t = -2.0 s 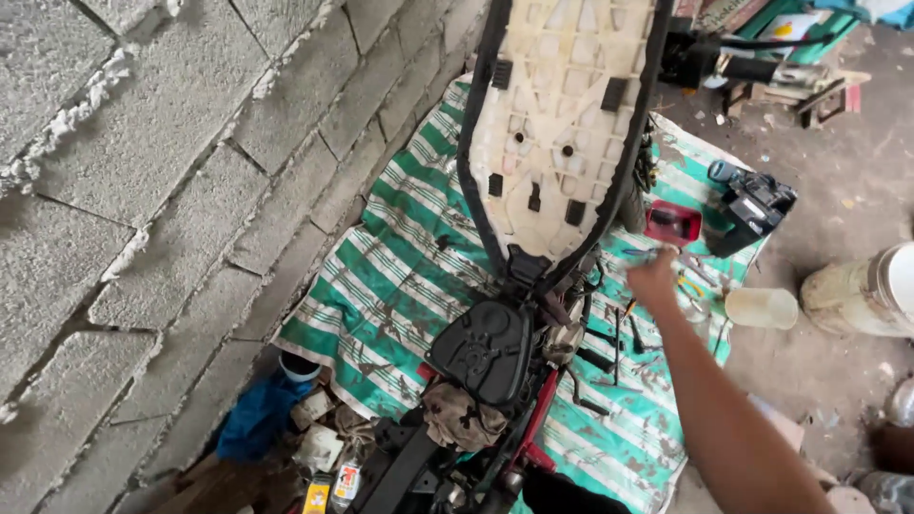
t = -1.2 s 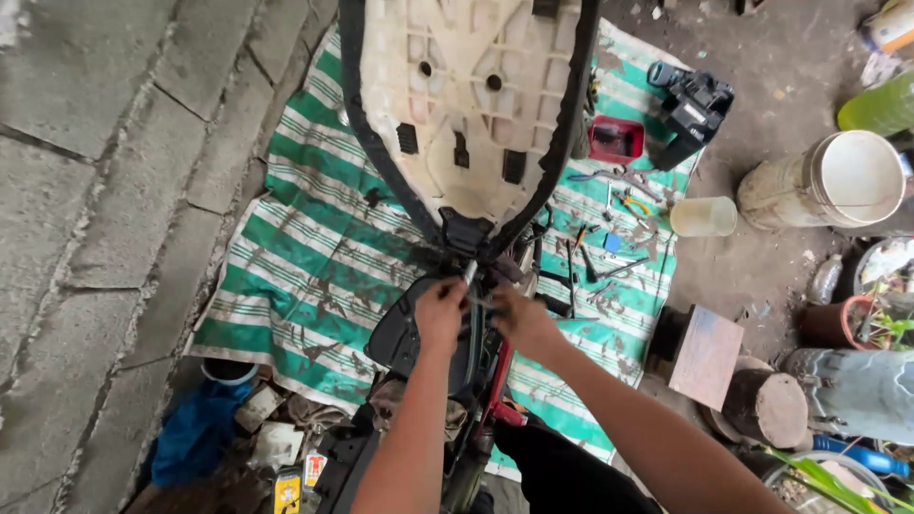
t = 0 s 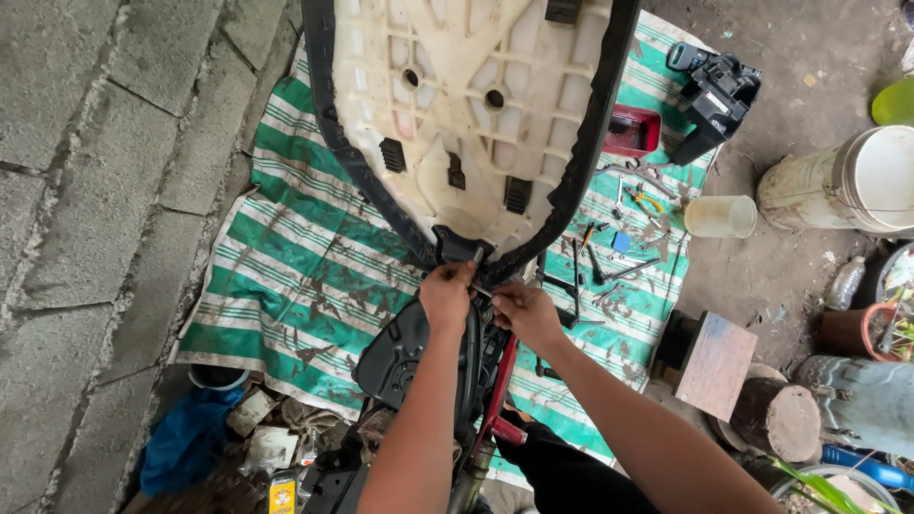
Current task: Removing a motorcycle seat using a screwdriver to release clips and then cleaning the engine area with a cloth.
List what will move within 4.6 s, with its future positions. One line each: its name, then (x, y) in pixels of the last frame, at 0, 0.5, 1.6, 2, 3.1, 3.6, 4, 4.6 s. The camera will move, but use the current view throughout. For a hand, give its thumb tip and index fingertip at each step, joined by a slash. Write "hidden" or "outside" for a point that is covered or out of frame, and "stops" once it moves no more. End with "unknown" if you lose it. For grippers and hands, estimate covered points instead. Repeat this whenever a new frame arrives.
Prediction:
small metal socket wrench: (480, 286) (482, 282) (482, 279) (475, 259) (436, 259) (439, 246) (430, 237) (415, 221)
left hand: (471, 260)/(467, 268) (461, 250)/(460, 255) (470, 259)/(464, 239) (466, 257)/(460, 242) (433, 261)/(430, 254) (440, 248)/(434, 255) (427, 228)/(429, 243) (432, 238)/(423, 237)
right hand: (497, 298)/(493, 296) (501, 291)/(503, 285) (500, 284)/(489, 309) (487, 285)/(494, 304) (488, 390)/(486, 398) (538, 391)/(540, 394) (524, 395)/(527, 395) (413, 221)/(404, 213)

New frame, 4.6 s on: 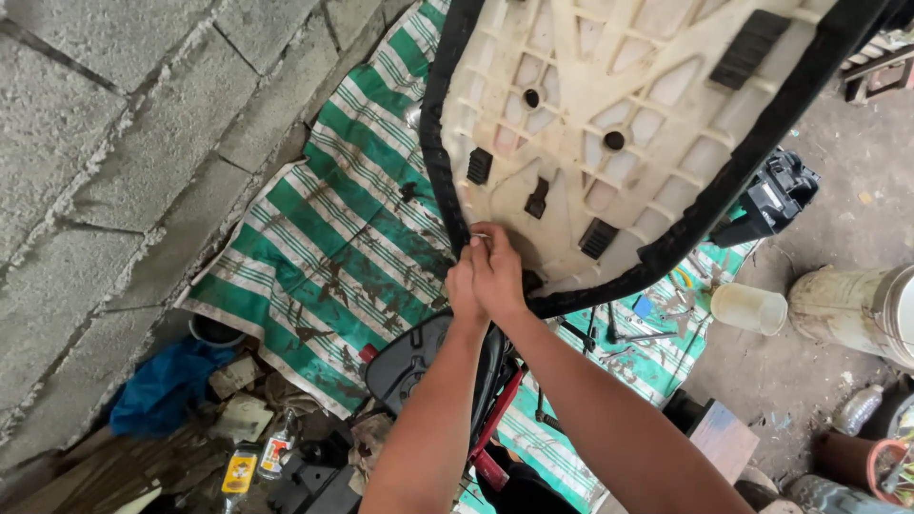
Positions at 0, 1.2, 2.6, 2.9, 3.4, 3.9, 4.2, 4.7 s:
small metal socket wrench: (478, 238) (491, 267) (476, 273) (488, 271) (483, 273) (479, 275) (495, 292) (523, 290)
left hand: (487, 259)/(476, 256) (476, 277)/(487, 271) (475, 278)/(467, 294) (489, 277)/(470, 282) (491, 263)/(484, 267) (459, 278)/(468, 276) (483, 297)/(486, 289) (518, 304)/(516, 291)
right hand: (483, 239)/(474, 229) (578, 494)/(576, 489) (592, 503)/(589, 502) (583, 502)/(580, 497) (592, 502)/(587, 497) (583, 498)/(581, 495) (572, 488)/(569, 486) (572, 503)/(570, 498)

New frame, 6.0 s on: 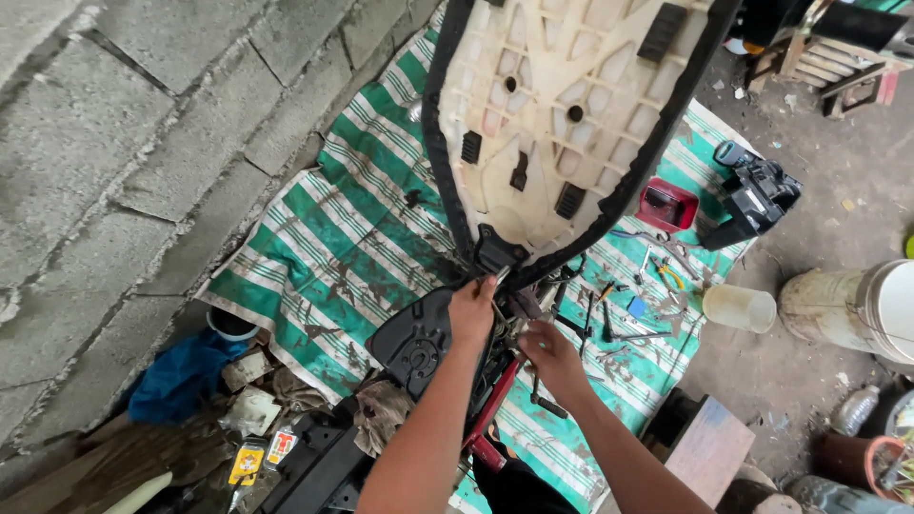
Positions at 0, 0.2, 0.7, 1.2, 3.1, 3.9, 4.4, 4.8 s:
small metal socket wrench: (497, 293) (506, 298) (507, 302) (507, 289) hidden (556, 458) (507, 359) (496, 275)
left hand: (492, 279)/(489, 287) (502, 286)/(501, 298) (503, 291)/(506, 297) (504, 266)/(496, 290) outside unknown
right hand: (524, 341)/(531, 328) (518, 330)/(519, 322) (525, 323)/(519, 324) (514, 302)/(508, 307) outside/(452, 490) (545, 454)/(532, 432) (524, 371)/(516, 352) (562, 362)/(558, 339)

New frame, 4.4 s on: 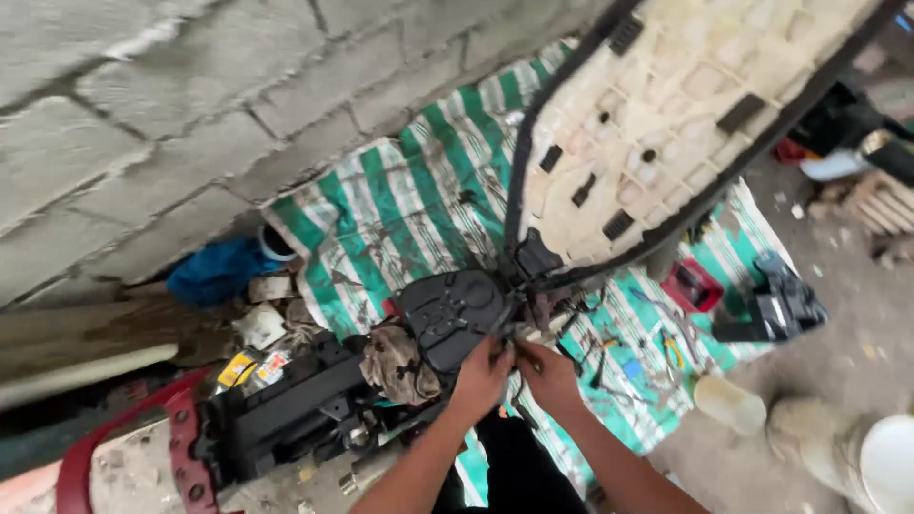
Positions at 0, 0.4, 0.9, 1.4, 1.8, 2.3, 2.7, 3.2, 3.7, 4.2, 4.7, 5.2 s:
small metal socket wrench: (507, 343) (521, 273) (548, 267) (516, 266) (516, 245) (504, 252) (560, 347) hidden hidden hidden hidden hidden
left hand: (506, 352)/(498, 334) (531, 275)/(530, 272) (545, 267)/(542, 268) (513, 255)/(515, 256) (519, 245)/(516, 242) (494, 251)/(497, 253) (556, 359)/(556, 341) (543, 266)/(542, 255) (545, 266)/(542, 255) (541, 268)/(535, 249) (536, 276)/(536, 250) (534, 273)/(530, 244)
right hand: (517, 359)/(516, 341) (552, 366)/(555, 346) (553, 422)/(550, 414) (550, 420)/(548, 414) (553, 426)/(551, 423) (557, 428)/(554, 425) (572, 354)/(553, 345) (646, 241)/(669, 220) (623, 257)/(653, 233) (627, 253)/(656, 226) stops

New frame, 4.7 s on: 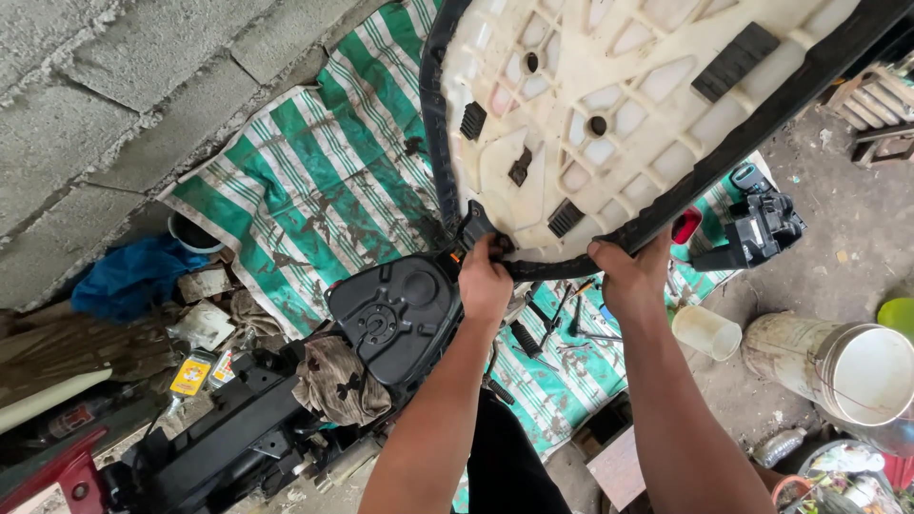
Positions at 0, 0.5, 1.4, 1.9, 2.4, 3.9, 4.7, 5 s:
left hand: (488, 259)/(485, 227) (487, 255)/(477, 219) (493, 248)/(491, 223) (491, 238)/(486, 222) (488, 239)/(487, 235) (468, 215)/(452, 204) stops
right hand: (591, 240)/(625, 201) (593, 239)/(625, 196) (594, 236)/(627, 192) (593, 237)/(627, 195) (596, 238)/(627, 193) (586, 242)/(607, 211) (587, 247)/(600, 212) (594, 243)/(611, 203)

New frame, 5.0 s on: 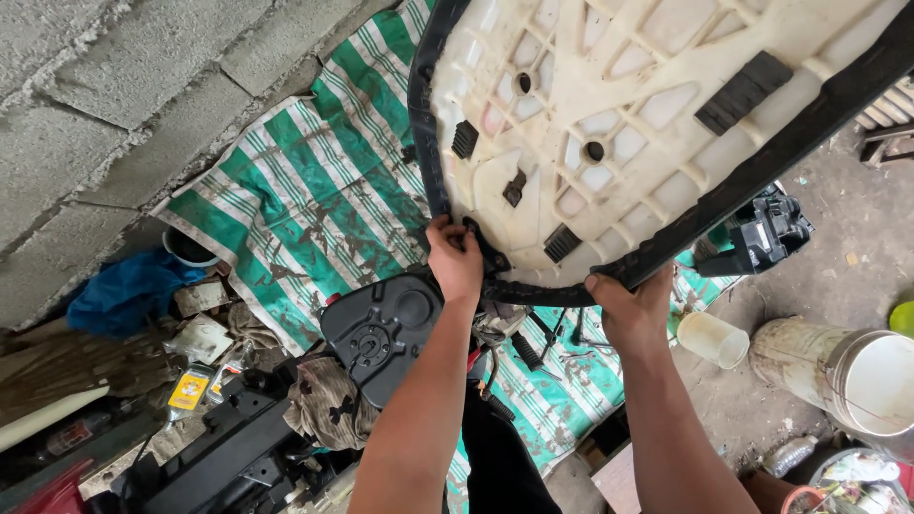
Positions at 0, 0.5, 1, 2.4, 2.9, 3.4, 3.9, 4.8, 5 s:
left hand: (459, 231)/(444, 221) (457, 235)/(444, 223) (450, 226)/(440, 222) (460, 229)/(453, 222) (463, 230)/(453, 218) (463, 227)/(457, 216) (460, 232)/(457, 217) (493, 251)/(484, 249) (498, 257)/(488, 255)

